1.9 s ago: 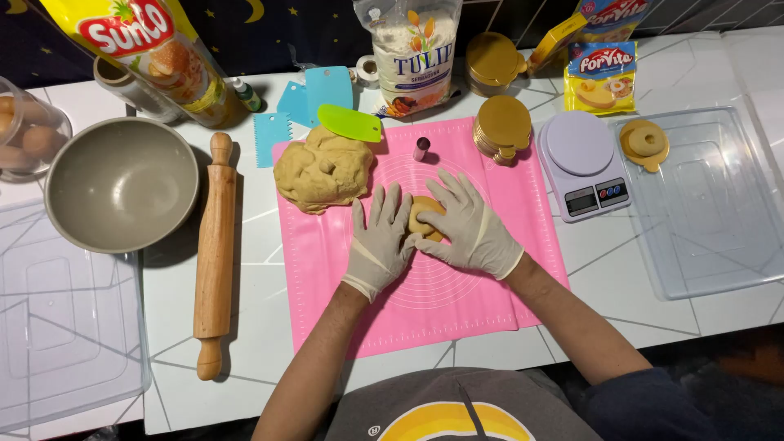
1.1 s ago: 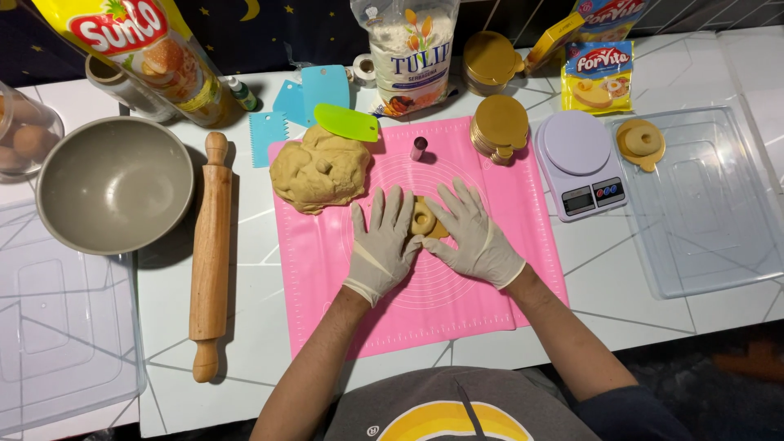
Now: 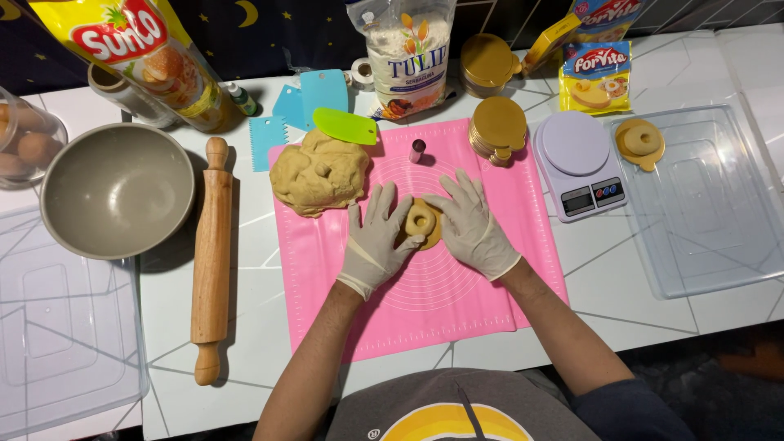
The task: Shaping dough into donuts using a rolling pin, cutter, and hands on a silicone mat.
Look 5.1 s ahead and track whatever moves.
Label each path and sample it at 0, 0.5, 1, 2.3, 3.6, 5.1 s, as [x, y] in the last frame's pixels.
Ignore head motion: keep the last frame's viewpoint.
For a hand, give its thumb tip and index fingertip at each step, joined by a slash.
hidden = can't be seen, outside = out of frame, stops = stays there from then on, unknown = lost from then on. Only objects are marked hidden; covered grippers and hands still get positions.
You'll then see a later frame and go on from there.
left hand: [425, 239]/[410, 195] [424, 262]/[390, 195] [425, 265]/[395, 197] [422, 234]/[407, 195] [434, 254]/[420, 205] [426, 256]/[405, 212]
right hand: [444, 217]/[422, 195] [419, 236]/[401, 212] [422, 257]/[407, 241] [434, 235]/[435, 206] [432, 232]/[424, 198] [441, 262]/[445, 203]

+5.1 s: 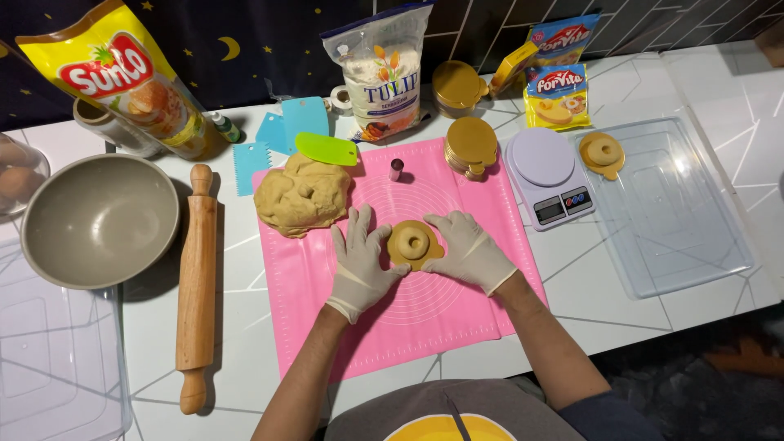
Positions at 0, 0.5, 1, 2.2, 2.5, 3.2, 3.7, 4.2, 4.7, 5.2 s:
dough ring on round gold board: [413, 244] [443, 242] [451, 245] [393, 226] [393, 225] [390, 222] stops
left hand: [410, 270]/[388, 228] [435, 263]/[416, 238] [443, 264]/[423, 235] [376, 217]/[385, 221] [378, 218]/[387, 220] [396, 220]/[391, 210] [396, 220]/[391, 206] [373, 213]/[383, 203] [393, 224]/[386, 203] [401, 224]/[389, 203]
right hand: [424, 274]/[425, 218] [464, 256]/[471, 213] [470, 245]/[468, 236] [383, 243]/[393, 226] [385, 245]/[395, 230] [387, 247]/[393, 220] [388, 244]/[394, 217] [399, 218]/[405, 195] [397, 223]/[388, 205] [397, 221]/[394, 203]

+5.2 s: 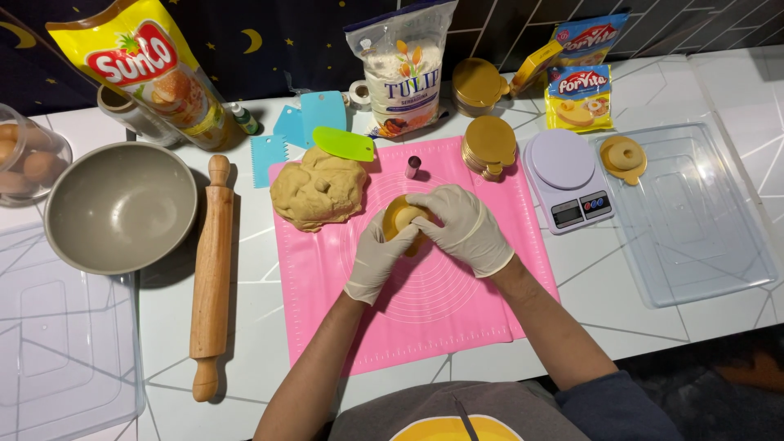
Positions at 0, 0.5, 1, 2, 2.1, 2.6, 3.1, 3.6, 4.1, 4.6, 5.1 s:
dough ring on round gold board: [404, 220] [409, 218] [406, 217] [409, 223] [409, 226] [411, 224] [412, 233] [416, 251] [409, 249] [406, 248] [403, 237]
left hand: [418, 223]/[406, 201] [419, 222]/[401, 194] [411, 215]/[409, 203] [394, 213]/[407, 206] [393, 202]/[410, 195] [418, 227]/[412, 204] [400, 217]/[411, 214] [402, 220]/[417, 221] [391, 221]/[403, 227] [389, 217]/[407, 222] [384, 213]/[400, 213]
right hand: [413, 220]/[411, 201] [413, 221]/[416, 192] [411, 224]/[414, 200] [409, 223]/[411, 199] [403, 229]/[400, 201] [413, 217]/[409, 198] [436, 211]/[402, 205] [437, 213]/[398, 220] [446, 193]/[407, 197] [432, 222]/[396, 221] [434, 231]/[403, 210]

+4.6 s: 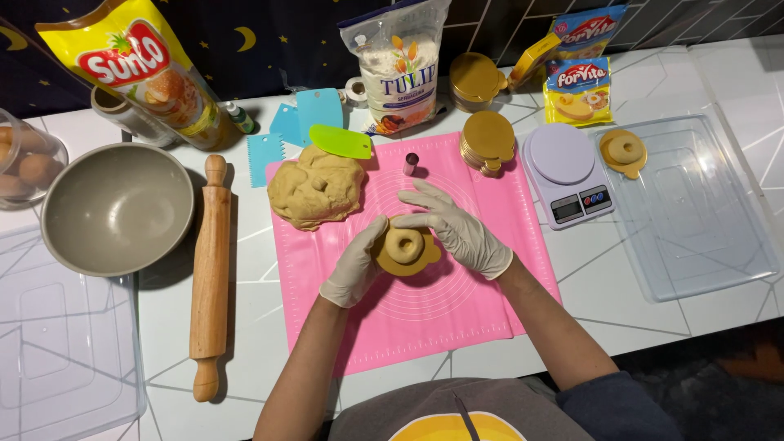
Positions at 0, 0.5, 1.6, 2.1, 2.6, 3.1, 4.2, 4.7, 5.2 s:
dough ring on round gold board: [404, 246] [401, 235] [414, 242] [498, 204] [673, 143] [679, 144] [667, 141] [667, 141] [676, 140]
left hand: [387, 215]/[405, 219] [382, 211]/[398, 211] [389, 218]/[402, 214] [382, 218]/[394, 211] [394, 227]/[403, 224] stops
right hand: [430, 220]/[393, 219] [432, 228]/[401, 207] [436, 241]/[431, 233] [517, 216]/[513, 206] [682, 163]/[681, 149] [689, 163]/[685, 161] [679, 169]/[680, 159] [676, 168]/[680, 165] [664, 156]/[730, 135]

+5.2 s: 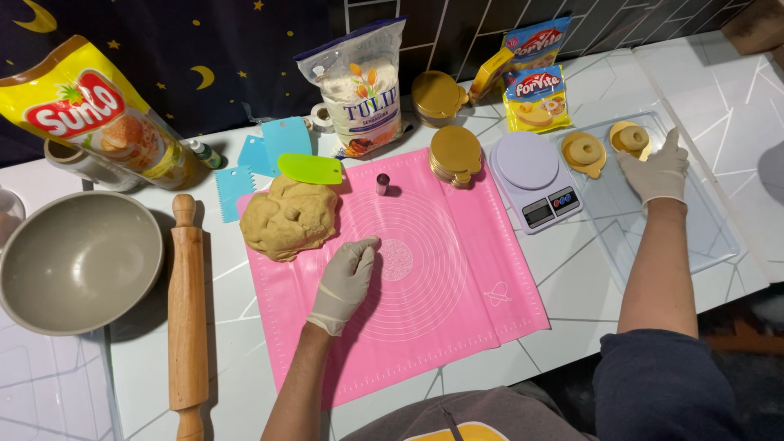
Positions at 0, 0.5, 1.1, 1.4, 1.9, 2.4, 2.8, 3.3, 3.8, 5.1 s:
dough ring on round gold board: [630, 138] [642, 127] [649, 126] [649, 125] [642, 129] stops
green dough scraper: [310, 169] [310, 169] [310, 169] [310, 169] [310, 169] [310, 169] [310, 169] [291, 167] [296, 170] [280, 228]
left hand: [369, 250]/[378, 244] [369, 251]/[376, 242] [369, 252]/[376, 243] [370, 251]/[377, 242] [368, 250]/[377, 241] [319, 224]/[295, 199] [318, 227]/[307, 214] [296, 223]/[291, 212] [301, 232]/[279, 208] [305, 247]/[287, 245]
right hand: [621, 154]/[677, 130] [634, 140]/[675, 122] [638, 140]/[687, 130] [640, 143]/[674, 132] [484, 238]/[480, 219] [359, 280]/[354, 262] [345, 221]/[338, 208] [288, 178]/[296, 140] [297, 164]/[295, 151] [295, 230]/[284, 213]

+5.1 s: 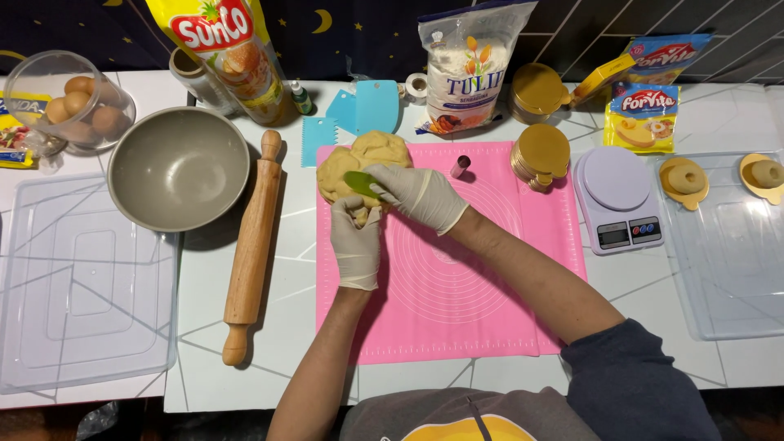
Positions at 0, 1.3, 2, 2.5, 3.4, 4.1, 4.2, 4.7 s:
green dough scraper: [363, 184] [384, 197] [382, 201] [357, 215] [394, 198] [368, 214] [369, 211] [400, 198]
small piece of dough: hidden hidden [369, 214] [367, 224] [375, 216] [377, 230] [371, 230] [358, 219]
left hand: [376, 209]/[360, 203] [376, 213]/[360, 223] [379, 219]/[366, 227] [377, 226]/[366, 237] [393, 219]/[367, 226] [385, 228]/[377, 236] [382, 230]/[372, 243] [355, 217]/[351, 227]
right hand: [377, 189]/[370, 170] [397, 205]/[394, 193] [400, 206]/[396, 194] [374, 206]/[362, 201] [407, 206]/[406, 190] [370, 207]/[359, 200] [372, 208]/[359, 200] [411, 206]/[415, 196]

